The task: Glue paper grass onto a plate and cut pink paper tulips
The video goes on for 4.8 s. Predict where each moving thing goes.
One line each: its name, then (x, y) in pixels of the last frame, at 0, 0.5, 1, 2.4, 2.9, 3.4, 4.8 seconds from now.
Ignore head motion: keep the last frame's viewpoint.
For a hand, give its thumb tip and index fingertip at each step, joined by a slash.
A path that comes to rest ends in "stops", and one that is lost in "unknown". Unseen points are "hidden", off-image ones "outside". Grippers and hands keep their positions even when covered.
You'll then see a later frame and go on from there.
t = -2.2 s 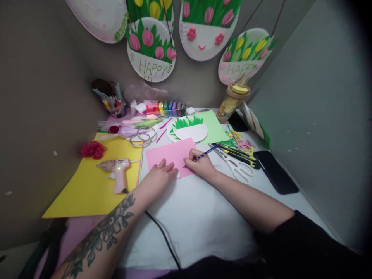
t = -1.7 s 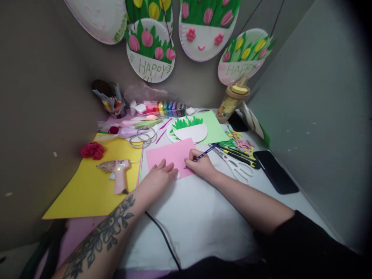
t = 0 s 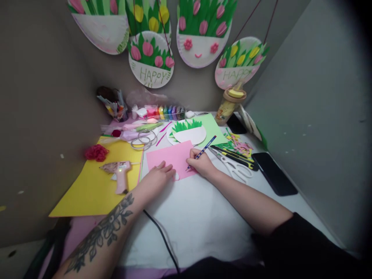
pink paper sheet: (171, 160) (171, 160) (171, 160) (191, 152) (182, 158) (181, 156) (158, 143)
blue patterned pencil: (203, 151) (203, 153) (214, 154) (243, 168) (226, 168) (223, 171) (177, 179)
right hand: (188, 161)/(194, 161) (187, 161)/(194, 162) (200, 152)/(200, 155) (214, 157)/(222, 157) (210, 162)/(212, 160) (211, 162)/(213, 161) (218, 165)/(212, 161)

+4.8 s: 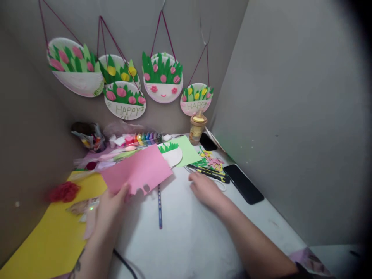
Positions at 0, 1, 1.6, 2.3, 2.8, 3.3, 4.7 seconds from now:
pink paper sheet: (138, 170) (110, 165) (120, 170) (136, 168) (135, 169) (135, 169) (136, 164)
white-handled scissors: (213, 181) (169, 196) (169, 200) (176, 193) (175, 193) hidden (178, 195)
left hand: (131, 186)/(128, 192) (113, 186)/(109, 186) (128, 189)/(126, 194) (140, 195)/(144, 200) (143, 196)/(146, 201) (142, 196)/(146, 201) (132, 191)/(133, 196)
right hand: (194, 186)/(189, 183) (176, 208)/(169, 207) (173, 216)/(169, 214) (180, 210)/(170, 202) (181, 209)/(168, 197) unknown

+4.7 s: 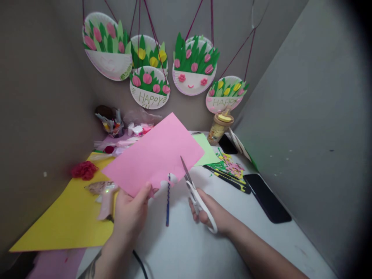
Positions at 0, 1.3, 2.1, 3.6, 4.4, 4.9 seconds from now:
pink paper sheet: (157, 155) (154, 155) (155, 158) (155, 167) stops
white-handled scissors: (196, 196) (194, 197) (190, 198) (182, 211) stops
left hand: (150, 183)/(150, 187) (144, 180)/(138, 180) (151, 201)/(146, 192) (160, 187)/(159, 195) (163, 188)/(159, 195) (163, 188)/(159, 197)
right hand: (202, 216)/(191, 205) (198, 222)/(194, 209) (185, 218)/(187, 211) (178, 241)/(184, 224) (180, 241)/(186, 225) (181, 241)/(186, 225)

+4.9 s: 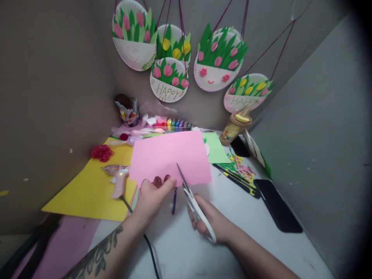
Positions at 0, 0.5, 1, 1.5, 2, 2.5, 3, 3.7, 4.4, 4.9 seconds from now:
pink paper sheet: (170, 159) (172, 159) (173, 160) (175, 162) (180, 162) (181, 162) (184, 164) (189, 165) (194, 170) (198, 177)
left hand: (176, 177)/(170, 185) (178, 179)/(171, 186) (176, 178)/(163, 181) (176, 180)/(160, 182) (176, 178)/(159, 180) (180, 180)/(166, 179) (179, 180)/(167, 176) (178, 179)/(168, 172) (176, 179)/(168, 168) (173, 176)/(166, 167)
right hand: (189, 227)/(193, 214) (197, 226)/(192, 214) (194, 227)/(194, 213) (189, 230)/(194, 214) (195, 229)/(195, 216) (188, 229)/(194, 215) (190, 229)/(193, 218) (193, 229)/(193, 217) (191, 231)/(195, 219) (201, 231)/(192, 218)

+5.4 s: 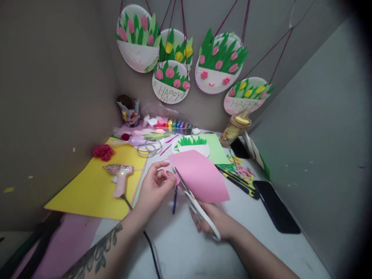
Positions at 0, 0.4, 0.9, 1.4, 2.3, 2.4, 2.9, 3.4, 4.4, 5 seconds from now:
pink paper sheet: (198, 176) (194, 178) (192, 177) (197, 178) (201, 181) (201, 182) (203, 182) (197, 179) (187, 172) (190, 176)
right hand: (194, 230)/(194, 218) (192, 231)/(193, 219) (196, 229)/(192, 218) (197, 230)/(192, 218) (202, 231)/(198, 222) (202, 231)/(199, 222) (205, 230)/(199, 221) unknown

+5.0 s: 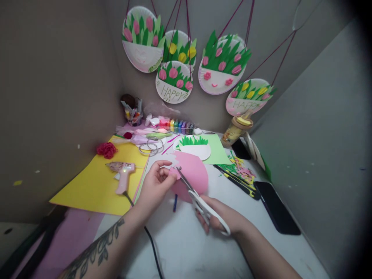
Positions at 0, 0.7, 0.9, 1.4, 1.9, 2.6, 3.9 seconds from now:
pink paper sheet: (191, 174) (190, 174) (191, 175) (192, 175) (194, 173) (194, 173) (203, 172)

